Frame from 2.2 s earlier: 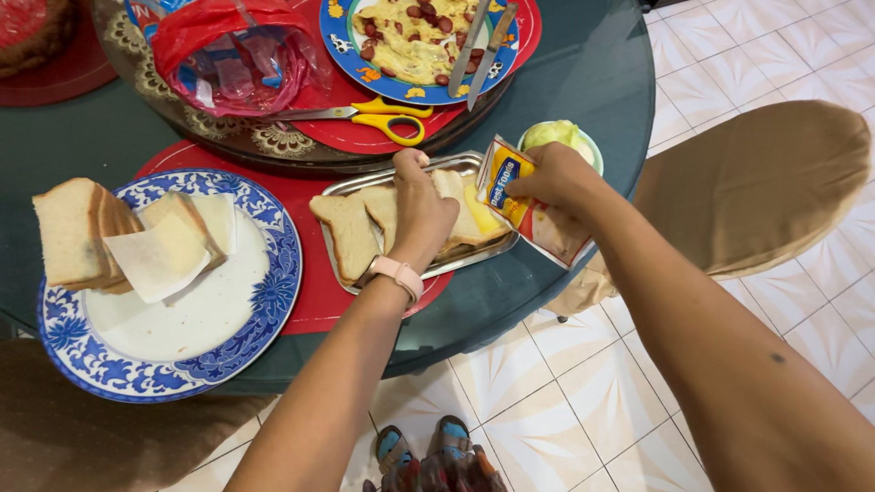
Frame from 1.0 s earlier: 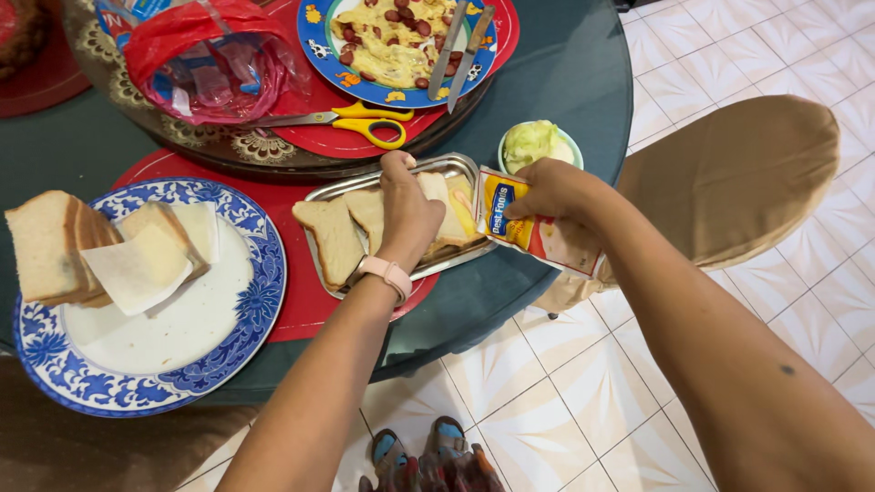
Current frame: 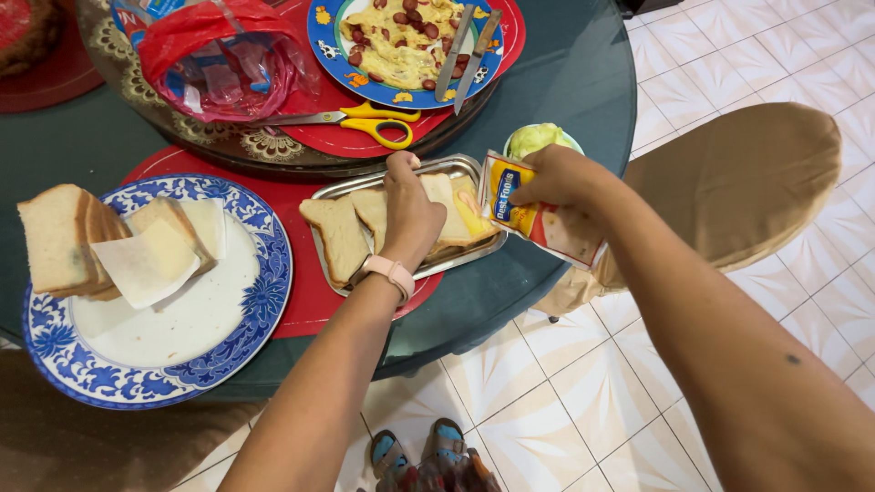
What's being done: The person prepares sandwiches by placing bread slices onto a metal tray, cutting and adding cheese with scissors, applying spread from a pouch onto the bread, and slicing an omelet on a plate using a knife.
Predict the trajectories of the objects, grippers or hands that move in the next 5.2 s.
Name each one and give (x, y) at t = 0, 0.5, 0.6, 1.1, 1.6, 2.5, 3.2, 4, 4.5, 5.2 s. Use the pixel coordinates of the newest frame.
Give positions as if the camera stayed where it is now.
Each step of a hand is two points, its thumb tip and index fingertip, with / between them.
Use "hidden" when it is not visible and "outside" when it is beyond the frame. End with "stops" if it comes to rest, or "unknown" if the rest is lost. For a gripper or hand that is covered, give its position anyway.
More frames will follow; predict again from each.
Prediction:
Best Foods spread pouch: (539, 210) (529, 220) (535, 218) (549, 208) (542, 204) (527, 191) outside outside outside outside
white bread slice: (443, 208) (444, 205) (444, 206) (451, 217) (447, 216) (457, 230) (436, 219) stops
left hand: (430, 200)/(413, 156) (432, 199)/(413, 155) (433, 199)/(413, 155) (445, 199)/(453, 186) (430, 201)/(454, 187) (449, 196)/(450, 187) outside outside outside (405, 164)/(397, 179)
right hand: (517, 201)/(517, 182) (505, 215)/(508, 193) (512, 214)/(516, 191) (531, 190)/(529, 184) (530, 183)/(525, 178) (536, 157)/(515, 158) outside outside outside (462, 85)/(466, 101)

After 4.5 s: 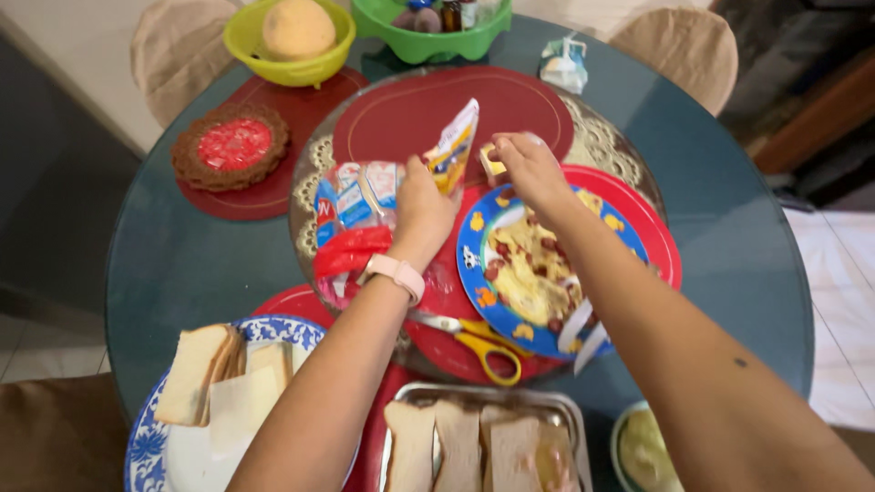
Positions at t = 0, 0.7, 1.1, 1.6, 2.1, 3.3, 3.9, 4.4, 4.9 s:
white bread slice: (514, 454) (514, 454) (514, 454) (533, 454) (577, 474) (575, 473) stops
serrated knife with gray handle: (577, 321) (577, 321) (577, 321) (577, 321) (577, 321) (577, 321) (577, 321) (577, 321) (620, 288)
left hand: (459, 184)/(425, 163) (510, 394)/(496, 401) (509, 445)/(509, 452) (525, 456)/(513, 452) (588, 456)/(569, 428) (527, 473)/(524, 463) (539, 404)/(524, 393) (555, 303)/(551, 300) (614, 227)/(612, 234)
right hand: (504, 142)/(492, 141) (597, 352)/(596, 364) (614, 453)/(613, 465) outside/(605, 489) outside/(610, 491) outside/(571, 465) (633, 414)/(631, 406) (661, 307)/(641, 293) (670, 268)/(658, 257)

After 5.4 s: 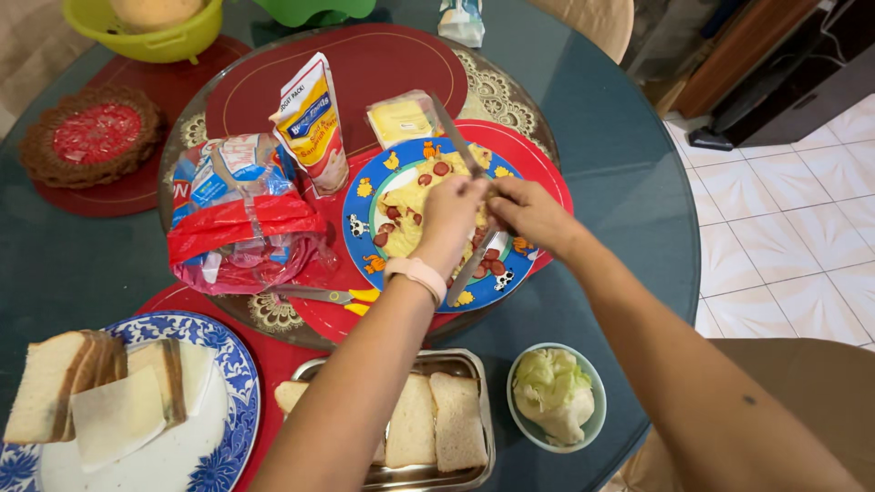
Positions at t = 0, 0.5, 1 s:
serrated knife with gray handle: (461, 148) (403, 154) (392, 188)
knife with wooden handle: (473, 260) (473, 262) (473, 234)
left hand: (483, 180)/(482, 191) (410, 170)/(410, 163) (383, 206)/(388, 198)
right hand: (493, 203)/(486, 208) (502, 241)/(478, 230) (507, 232)/(490, 228)

